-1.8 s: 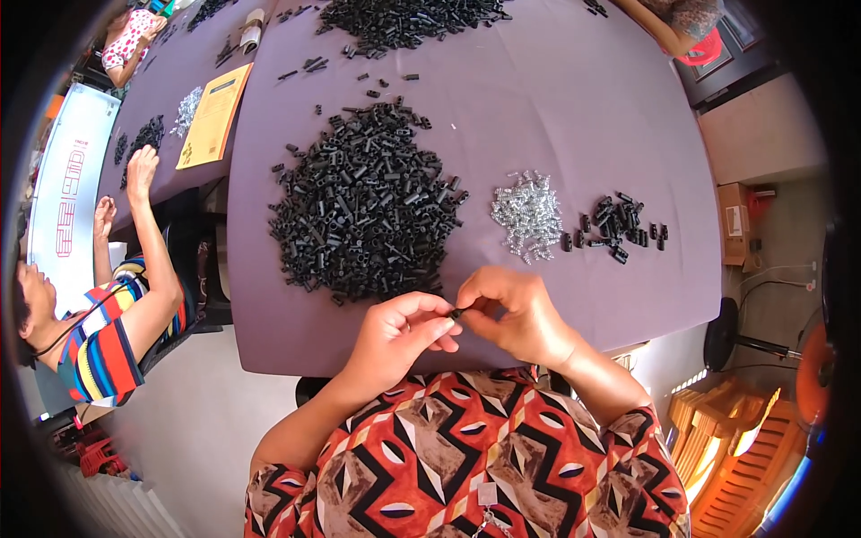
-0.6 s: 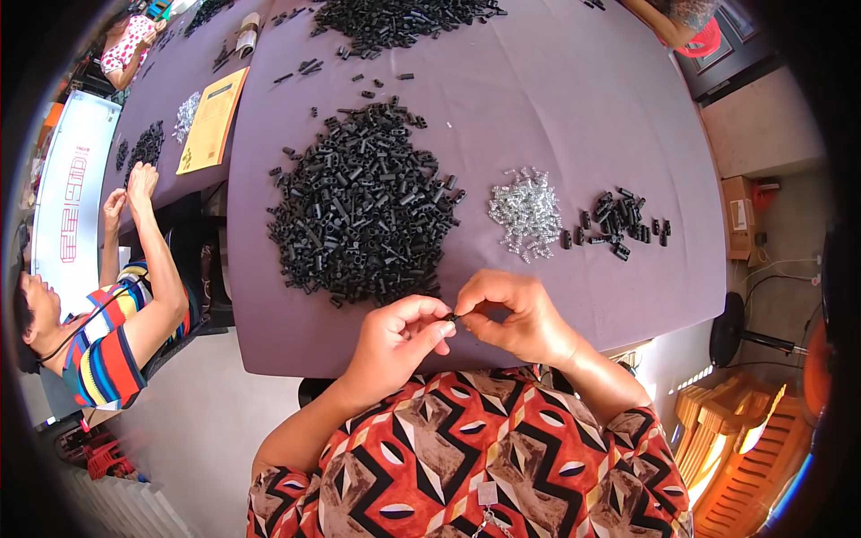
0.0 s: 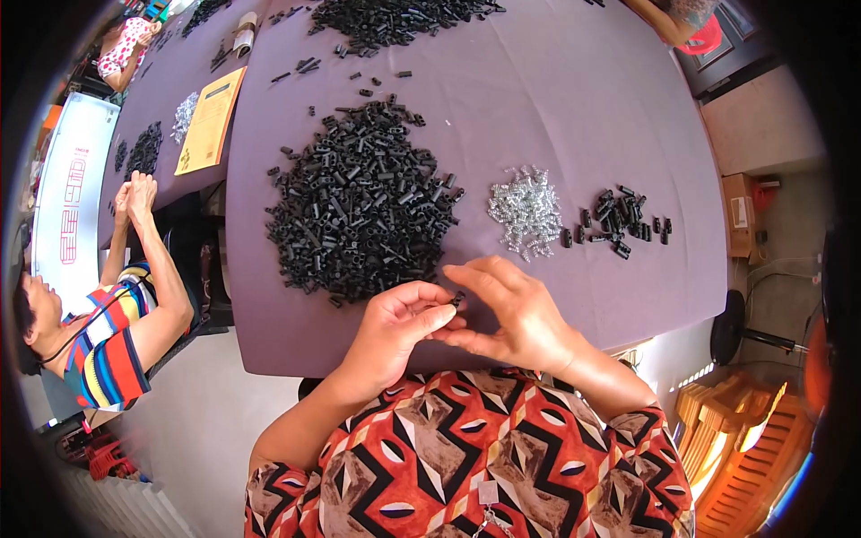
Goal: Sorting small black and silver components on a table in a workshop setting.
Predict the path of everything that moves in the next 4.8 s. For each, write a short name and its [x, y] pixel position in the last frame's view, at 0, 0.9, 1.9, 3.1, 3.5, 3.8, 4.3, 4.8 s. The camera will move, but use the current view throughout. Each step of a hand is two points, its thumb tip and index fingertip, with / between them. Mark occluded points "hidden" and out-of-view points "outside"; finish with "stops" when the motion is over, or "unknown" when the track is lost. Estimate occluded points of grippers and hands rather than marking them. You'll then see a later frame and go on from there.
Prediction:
small black plastic clip: [456, 301] [492, 325] hidden hidden hidden hidden hidden hidden
small black plastic clip: hidden hidden hidden hidden hidden [430, 266] [448, 316] [450, 351]
left hand: [448, 309]/[455, 300] [459, 318]/[465, 316] [409, 290]/[409, 281] [405, 294]/[408, 283] [427, 264]/[428, 254] [426, 272]/[428, 261] [446, 325]/[445, 307] [446, 353]/[444, 339]
right hand: [456, 327]/[452, 270] [487, 321]/[499, 298] [575, 242]/[573, 225] [509, 288]/[506, 274] [522, 293]/[519, 278] [505, 303]/[506, 296] [466, 318]/[462, 311] [458, 347]/[457, 329]

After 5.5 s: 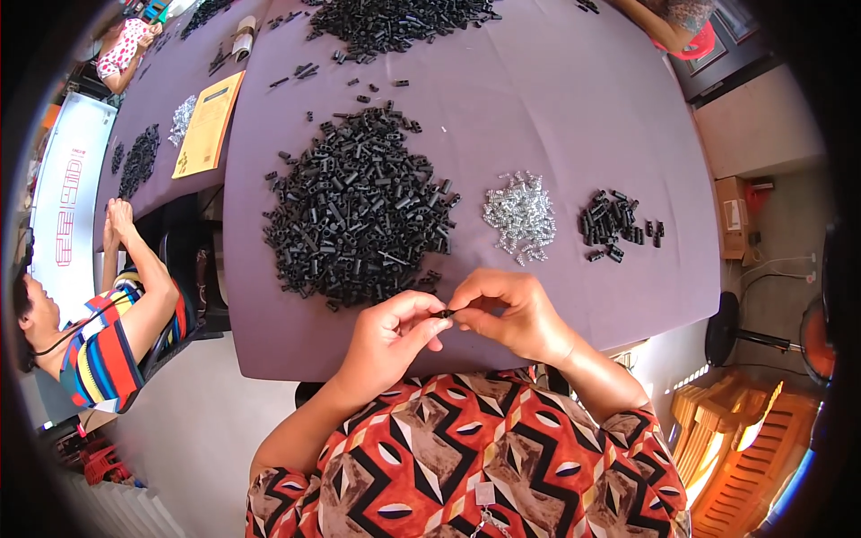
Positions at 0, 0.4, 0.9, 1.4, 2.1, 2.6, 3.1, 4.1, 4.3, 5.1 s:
small black plastic clip: [443, 313] [450, 320] [456, 310] [457, 321] [457, 329] [485, 313] hidden hidden hidden hidden
left hand: [440, 324]/[444, 312] [448, 328]/[449, 315] [449, 319]/[456, 315] [446, 317]/[464, 316] [442, 324]/[465, 324] [437, 315]/[441, 309] [390, 265]/[393, 261] [292, 74]/[283, 67] [323, 136]/[323, 122] [410, 293]/[414, 278]
right hand: [461, 316]/[456, 309] [462, 321]/[456, 314] [466, 339]/[457, 295] [451, 334]/[450, 290] [447, 348]/[440, 299] [485, 316]/[485, 274] [567, 256]/[577, 216] [487, 290]/[482, 275] [488, 288]/[484, 273] [514, 281]/[511, 267]

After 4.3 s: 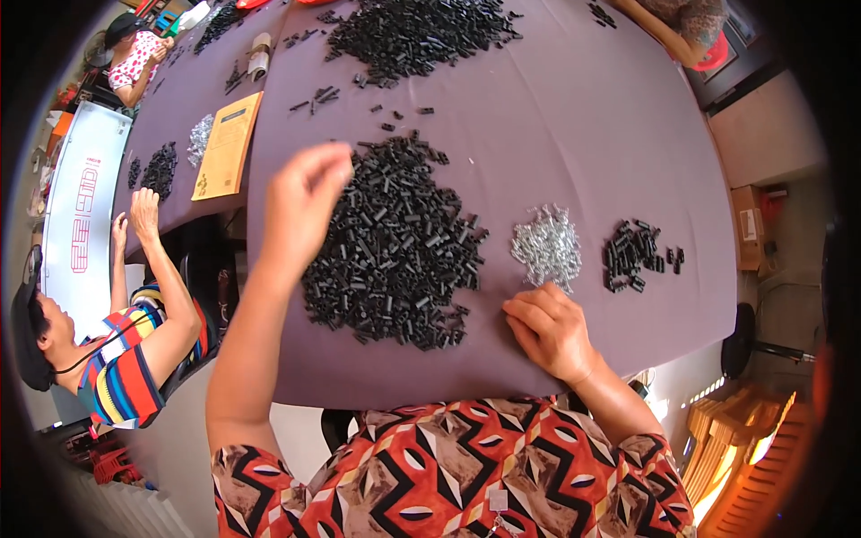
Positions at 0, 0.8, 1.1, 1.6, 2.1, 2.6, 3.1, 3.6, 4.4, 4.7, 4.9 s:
small black plastic clip: hidden hidden hidden hidden hidden hidden [474, 327] [477, 336] [476, 375] [470, 379] [458, 367]
tiny silver spring: hidden hidden hidden hidden hidden hidden [497, 328] [484, 345] hidden hidden hidden
left hand: [345, 168]/[343, 152] [436, 327]/[440, 313] [422, 326]/[429, 317] [433, 336]/[429, 326] [469, 292]/[464, 283] [468, 293]/[472, 283] [469, 335]/[476, 324] [463, 334]/[472, 321] [466, 379]/[477, 368] [465, 384]/[473, 369] [449, 374]/[456, 364]
right hand: [512, 320]/[509, 306] [538, 314]/[535, 302] [546, 310]/[545, 297] [570, 301]/[571, 288] [544, 302]/[545, 289] [529, 290]/[528, 280] [508, 334]/[509, 323] [495, 350]/[493, 343] [487, 381]/[486, 368] [480, 385]/[482, 374] [486, 356]/[487, 348]

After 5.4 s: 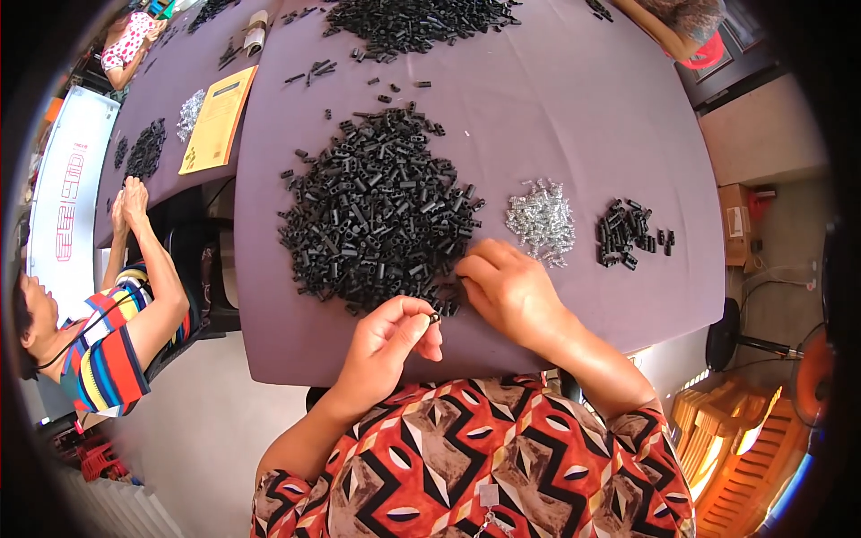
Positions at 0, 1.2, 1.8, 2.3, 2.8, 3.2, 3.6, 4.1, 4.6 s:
small black plastic clip: [435, 317] [470, 300] [481, 321] hidden hidden hidden hidden hidden hidden
small black plastic clip: hidden hidden hidden hidden hidden [446, 305] [458, 315] [473, 328] [427, 323]
left hand: [422, 316]/[435, 316] [459, 306]/[466, 299] [470, 318]/[488, 319] [415, 276]/[413, 263] [403, 270]/[402, 263] [432, 306]/[438, 298] [451, 323]/[458, 308] [466, 335]/[471, 323] [422, 327]/[429, 316]
right hand: [474, 286]/[473, 279] [468, 324]/[478, 263] [466, 336]/[473, 298] [593, 253]/[601, 224] [573, 259]/[577, 236] [526, 281]/[522, 271] [518, 297]/[514, 286] [488, 332]/[490, 319] [462, 278]/[456, 268]

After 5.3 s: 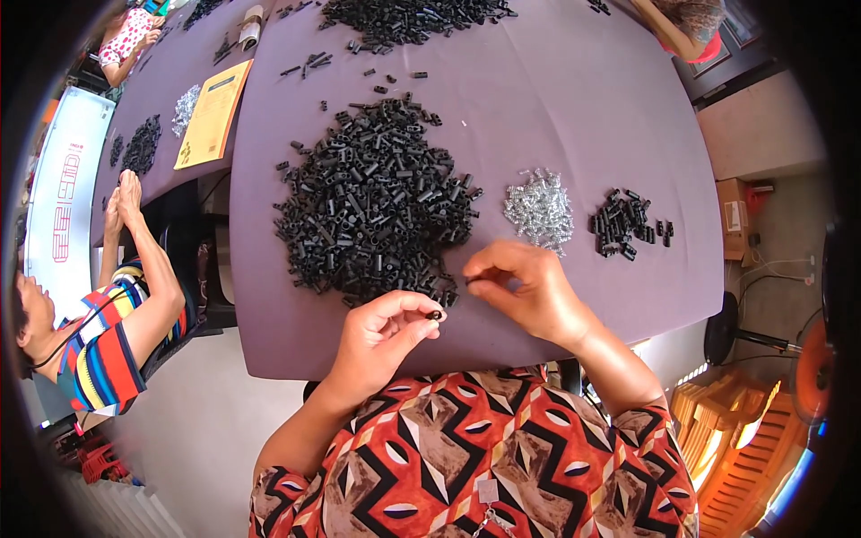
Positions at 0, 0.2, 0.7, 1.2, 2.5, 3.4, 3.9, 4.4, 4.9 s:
small black plastic clip: [435, 316] [444, 318] [453, 319] [478, 324] [584, 265] hidden hidden hidden hidden
small black plastic insert: [470, 280] [464, 315] hidden hidden hidden hidden hidden hidden hidden
left hand: [430, 325]/[436, 311] [439, 329]/[443, 313] [448, 327]/[452, 314] [459, 324]/[473, 328] [437, 292]/[445, 285] [417, 274]/[409, 268] [421, 295]/[423, 280] [438, 281]/[443, 263] [393, 298]/[393, 288]
right hand: [477, 289]/[475, 280] [473, 317]/[465, 307] [478, 323]/[467, 318] [495, 337]/[464, 305] [564, 273]/[580, 251] [605, 229]/[606, 213] [529, 258]/[523, 239] [523, 262]/[523, 253] [509, 297]/[504, 286]

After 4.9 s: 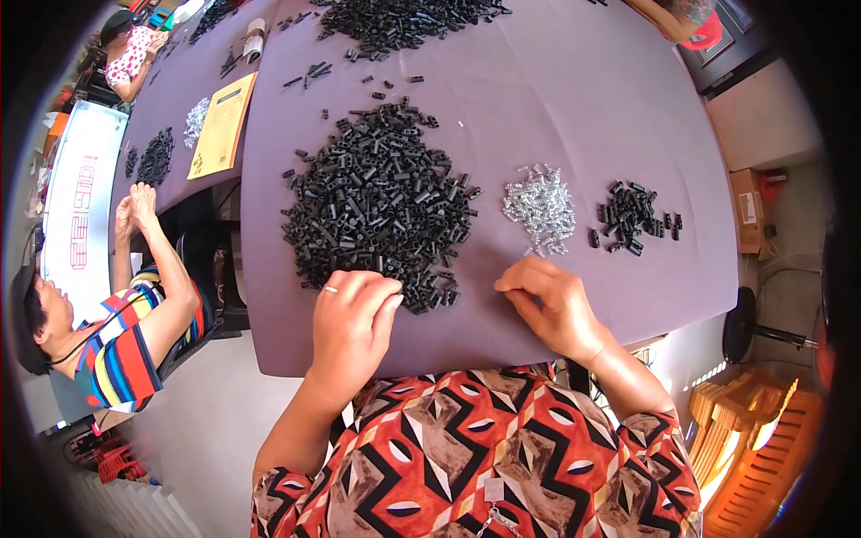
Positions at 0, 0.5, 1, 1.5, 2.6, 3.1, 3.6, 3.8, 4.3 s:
small black plastic clip: hidden hidden [456, 309] [464, 357] [454, 315] [464, 298] [473, 301] hidden hidden
left hand: [394, 297]/[394, 288] [447, 308]/[443, 295] [451, 317]/[448, 305] [451, 360]/[455, 350] [448, 324]/[453, 307] [455, 309]/[462, 300] [464, 305]/[478, 301] [469, 310]/[488, 309] [399, 285]/[404, 272]
right hand: [511, 294]/[505, 284] [506, 294]/[501, 285] [483, 311]/[476, 302] [474, 349]/[480, 333] [474, 316]/[466, 310] [471, 320]/[464, 273] [462, 318]/[461, 274] [467, 324]/[464, 285] [590, 241]/[593, 212]

